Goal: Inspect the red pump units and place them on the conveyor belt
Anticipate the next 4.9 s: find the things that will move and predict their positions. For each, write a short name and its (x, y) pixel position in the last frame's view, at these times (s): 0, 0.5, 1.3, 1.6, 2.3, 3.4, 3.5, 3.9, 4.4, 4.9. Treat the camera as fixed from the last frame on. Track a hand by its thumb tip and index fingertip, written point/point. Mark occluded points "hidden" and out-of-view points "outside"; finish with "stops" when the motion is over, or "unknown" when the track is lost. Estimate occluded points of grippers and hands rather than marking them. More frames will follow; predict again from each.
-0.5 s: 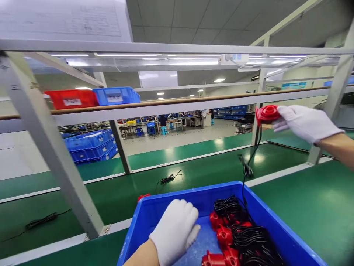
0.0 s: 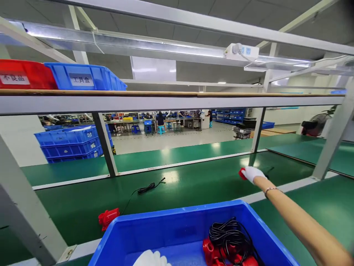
red pump with black cord: (243, 174) outside stops
red pump with black cord: (210, 248) (210, 248) (202, 245) (201, 246) outside (214, 245) (220, 217) (222, 208) (216, 209) (219, 202)
right hand: (239, 169)/(243, 168) (213, 179)/(218, 181) (196, 233)/(201, 242) (194, 245)/(199, 232) outside/(189, 260) outside (250, 237)/(236, 257) (253, 223)/(241, 249) (238, 214)/(227, 231) (246, 210)/(221, 211)

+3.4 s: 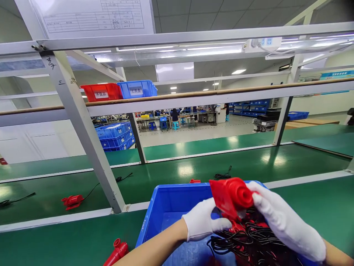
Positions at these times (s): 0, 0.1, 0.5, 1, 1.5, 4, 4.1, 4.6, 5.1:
red pump with black cord: (231, 197) (236, 183) (238, 178) (233, 175) (235, 168) (230, 177) stops
red pump with black cord: (221, 246) (221, 246) (221, 246) (221, 246) hidden hidden (215, 242) (203, 200) (205, 192)
left hand: (236, 226)/(233, 212) (235, 239)/(231, 223) (225, 244)/(222, 228) (214, 233)/(217, 231) (244, 265)/(236, 265) (210, 260)/(210, 247) (215, 249)/(212, 228) (204, 189)/(208, 191) (207, 199)/(211, 183)
right hand: (250, 197)/(241, 206) (254, 183)/(246, 197) (258, 177)/(249, 194) (248, 175)/(240, 188) (254, 172)/(236, 175) (234, 169)/(239, 172) (231, 177)/(235, 181) (205, 211)/(206, 188) (216, 200)/(213, 185)

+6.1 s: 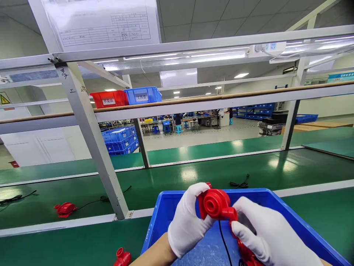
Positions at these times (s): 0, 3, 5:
red pump with black cord: (216, 205) (258, 178) (161, 187)
red pump with black cord: (236, 225) (236, 225) (225, 220)
left hand: (218, 215)/(208, 189) (213, 217)/(214, 222) (220, 209)/(221, 202)
right hand: (229, 223)/(233, 221) (258, 178)/(261, 176) (228, 200)/(230, 205)

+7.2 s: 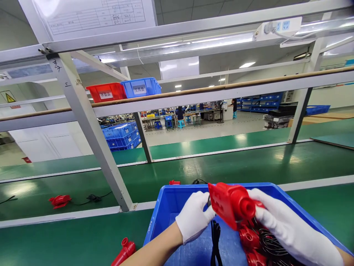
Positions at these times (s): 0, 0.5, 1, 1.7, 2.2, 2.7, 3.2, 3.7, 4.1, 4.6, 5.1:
red pump with black cord: (232, 204) (262, 134) (249, 147) (179, 179) stops
red pump with black cord: hidden (237, 215) (237, 215) (237, 215) (224, 208) (194, 198) (197, 208) (206, 210) (208, 220) (264, 123) (267, 164)
left hand: (217, 207)/(220, 211) (228, 230)/(222, 199) (231, 238)/(229, 224) (227, 243)/(229, 225) (216, 202)/(211, 191) (185, 182)/(209, 185) (185, 183)/(214, 191) (218, 239)/(201, 191) (222, 216)/(192, 181) (217, 210)/(209, 189) (211, 211)/(206, 193)
right hand: (250, 209)/(234, 206) (292, 135)/(270, 137) (254, 151)/(257, 151) (232, 212)/(233, 209) (231, 202)/(232, 201) (206, 204)/(210, 186) (212, 231)/(206, 198) (221, 220)/(226, 225) (240, 254)/(225, 236) (273, 121)/(271, 130) (263, 161)/(267, 159)

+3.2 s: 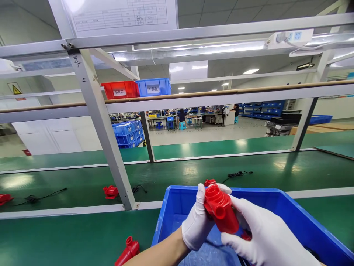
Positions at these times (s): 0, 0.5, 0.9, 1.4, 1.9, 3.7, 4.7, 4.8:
red pump with black cord: (220, 208) (230, 209) (234, 219) (277, 128) (273, 170) (224, 183) stops
red pump with black cord: (256, 245) (256, 245) (256, 245) (256, 245) hidden (224, 201) (219, 200) (222, 206)
left hand: (199, 182)/(227, 193) (239, 240)/(216, 192) (237, 218)/(208, 181) (227, 212)/(217, 192) (218, 213)/(213, 196) (210, 186)/(228, 188) (202, 180)/(232, 201) (203, 180)/(239, 206)
right hand: (225, 232)/(219, 199) (236, 221)/(239, 227) (264, 256)/(242, 238) (286, 126)/(282, 136) (270, 167)/(273, 165) (226, 213)/(226, 198) (240, 209)/(247, 226) (240, 210)/(248, 228)

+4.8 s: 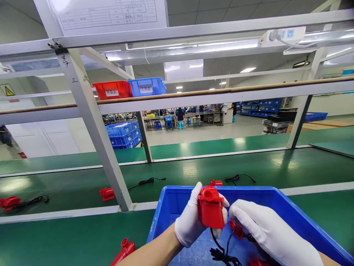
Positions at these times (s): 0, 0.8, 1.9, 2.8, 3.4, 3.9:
red pump with black cord: (211, 207) (238, 220) hidden hidden (252, 190) (252, 190)
red pump with black cord: (237, 229) (237, 229) (237, 229) (237, 229) (234, 225) (215, 204)
left hand: (197, 180)/(231, 206) (238, 235)/(212, 195) (229, 230)/(235, 218) (229, 244)/(225, 233) (234, 247)/(223, 222) (205, 186)/(223, 195)
right hand: (232, 209)/(240, 226) (243, 236)/(234, 232) unknown

